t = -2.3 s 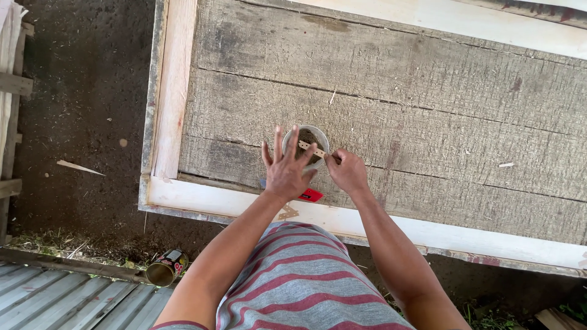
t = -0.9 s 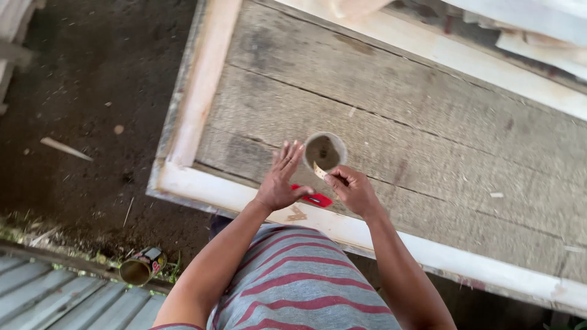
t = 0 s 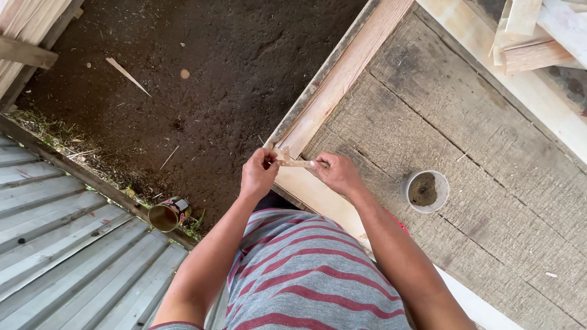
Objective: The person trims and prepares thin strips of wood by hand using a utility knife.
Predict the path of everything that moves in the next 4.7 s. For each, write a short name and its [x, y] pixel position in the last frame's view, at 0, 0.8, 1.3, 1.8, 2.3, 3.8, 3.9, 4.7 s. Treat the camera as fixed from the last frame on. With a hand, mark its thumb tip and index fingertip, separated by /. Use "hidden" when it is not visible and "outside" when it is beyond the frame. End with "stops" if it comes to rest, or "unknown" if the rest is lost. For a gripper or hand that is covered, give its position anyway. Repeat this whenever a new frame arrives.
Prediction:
perforated paper tape strip: [295, 163] [292, 154] [296, 155] [287, 151] [290, 156] [295, 158] stops
left hand: [277, 163]/[275, 158] [272, 148]/[273, 140] [273, 150]/[279, 147] [266, 145]/[272, 137] [276, 161]/[281, 145] [289, 184]/[289, 151] [289, 184]/[288, 150] [295, 193]/[292, 155]
right hand: [312, 165]/[315, 169] [303, 167]/[306, 172] [304, 165]/[305, 170] [298, 164]/[299, 172] [300, 167]/[300, 172] [301, 165]/[301, 173] [301, 166]/[301, 173] [294, 171]/[297, 175]

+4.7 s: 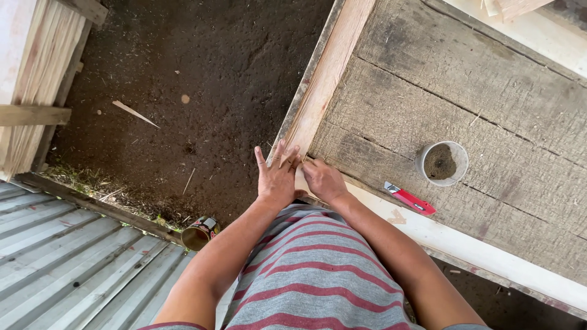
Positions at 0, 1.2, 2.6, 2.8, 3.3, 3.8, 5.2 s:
perforated paper tape strip: [302, 160] [310, 141] [305, 138] [304, 139] [309, 140] [308, 141] [390, 180]
left hand: [308, 193]/[297, 156] [291, 185]/[284, 153] [285, 151]/[273, 144] [285, 151]/[274, 141] [281, 146]/[271, 140] [288, 149]/[273, 142] [347, 166]/[346, 155]
right hand: [303, 172]/[308, 175] [299, 157]/[314, 145] [291, 155]/[312, 146] [292, 158]/[310, 147] [298, 154]/[313, 147] [300, 159]/[314, 147] [394, 189]/[389, 189]

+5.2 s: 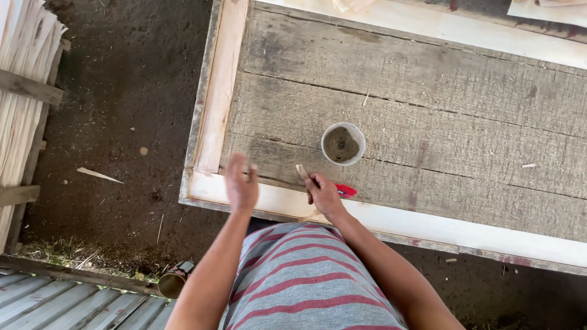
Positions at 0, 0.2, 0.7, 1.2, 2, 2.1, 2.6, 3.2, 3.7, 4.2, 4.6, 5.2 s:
round plastic cup: [343, 144] [343, 144] [343, 144] [343, 144] [342, 133] [338, 121] [321, 93] [321, 93] [321, 93] [321, 93] [322, 94] outside
perforated paper tape strip: [304, 173] [328, 168] [342, 152] [340, 151] [335, 132] [331, 119] [326, 86] [326, 86] [326, 86] [326, 86] [320, 86] outside
bunch of pink and pale veneer strips: [353, 6] [353, 6] [353, 6] [353, 6] [353, 6] [353, 6] [353, 6] outside outside stops
left hand: [253, 168]/[247, 158] [307, 173]/[302, 162] [349, 157]/[343, 160] [336, 146]/[336, 146] [325, 136]/[319, 131] [320, 125]/[316, 121] [305, 19]/[298, 21] outside outside [288, 85]/[287, 90] [313, 108]/[305, 104] outside
right hand: [307, 181]/[304, 182] [333, 178]/[330, 168] [350, 160]/[348, 157] [354, 162]/[356, 155] [355, 142]/[358, 139] [353, 129]/[354, 128] [374, 25]/[367, 34] outside outside [347, 80]/[350, 80] [335, 93]/[339, 95] outside

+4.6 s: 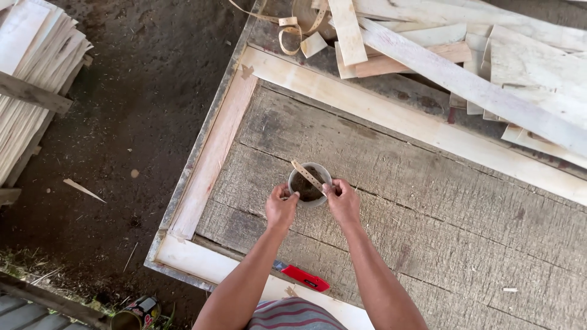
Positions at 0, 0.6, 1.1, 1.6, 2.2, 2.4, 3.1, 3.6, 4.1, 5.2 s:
round plastic cup: [309, 183] [320, 91] [320, 45] stops
perforated paper tape strip: [308, 176] [324, 86] [322, 32] [331, 47] stops
red utility knife: [303, 277] [303, 277] [303, 277] [303, 277] [303, 277] [303, 277] [299, 276] [332, 278] [346, 284] [346, 284]
left hand: [297, 195]/[291, 188] [308, 98]/[300, 91] [314, 52]/[300, 44] [358, 143]/[355, 128] [332, 256]/[344, 225] [310, 265]/[320, 234] [288, 273]/[291, 270] [307, 276]/[310, 262] [397, 237]/[392, 219] [534, 120]/[522, 99]
right hand: [321, 187]/[325, 187] [339, 94]/[338, 100] [335, 45]/[338, 52] [380, 121]/[382, 123] [375, 249]/[396, 235] [371, 260]/[392, 242] [307, 283]/[309, 275] [352, 288]/[358, 276] [444, 248]/[449, 239] outside

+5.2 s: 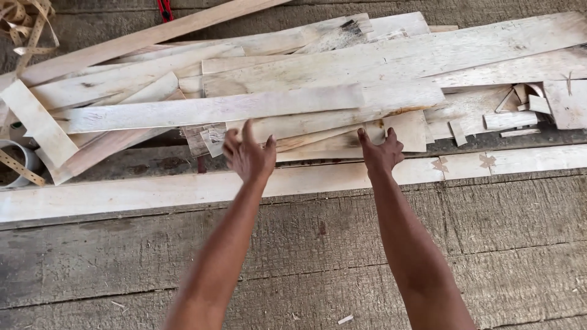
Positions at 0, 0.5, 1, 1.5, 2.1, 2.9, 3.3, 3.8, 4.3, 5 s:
wide veneer piece with a ragged brown end: [316, 145] [316, 177] [295, 308] outside outside [156, 316] outside outside outside outside
long wide pale veneer piece: [335, 115] [336, 140] [311, 261] [291, 288] [290, 236] stops
short pinkish veneer piece: [312, 138] [306, 169] [285, 296] [273, 313] [272, 303] [234, 280] stops
white veneer piece with a brown knot: [321, 154] [316, 188] [291, 319] outside outside [294, 316] stops
left hand: [274, 137]/[251, 121] [254, 163]/[235, 169] [223, 300]/[215, 296] outside/[195, 321] [197, 326]/[211, 315] outside/[142, 313] outside outside outside outside/[82, 326]
right hand: [358, 130]/[389, 130] [362, 164]/[384, 165] [340, 292]/[361, 286] outside outside outside outside outside outside outside

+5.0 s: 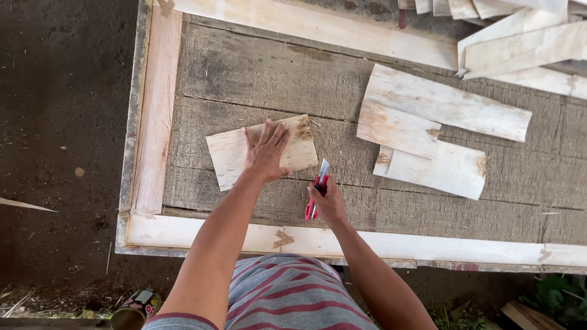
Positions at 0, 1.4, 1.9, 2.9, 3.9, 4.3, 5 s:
red utility knife: [317, 190] [295, 136] [301, 156] [308, 192] [296, 138] [296, 136] [311, 200]
right hand: [311, 188]/[316, 183] [285, 149]/[293, 152] [297, 170]/[303, 172] [305, 205]/[309, 205] [287, 152]/[296, 152] [286, 151]/[294, 152] [313, 212]/[314, 212]

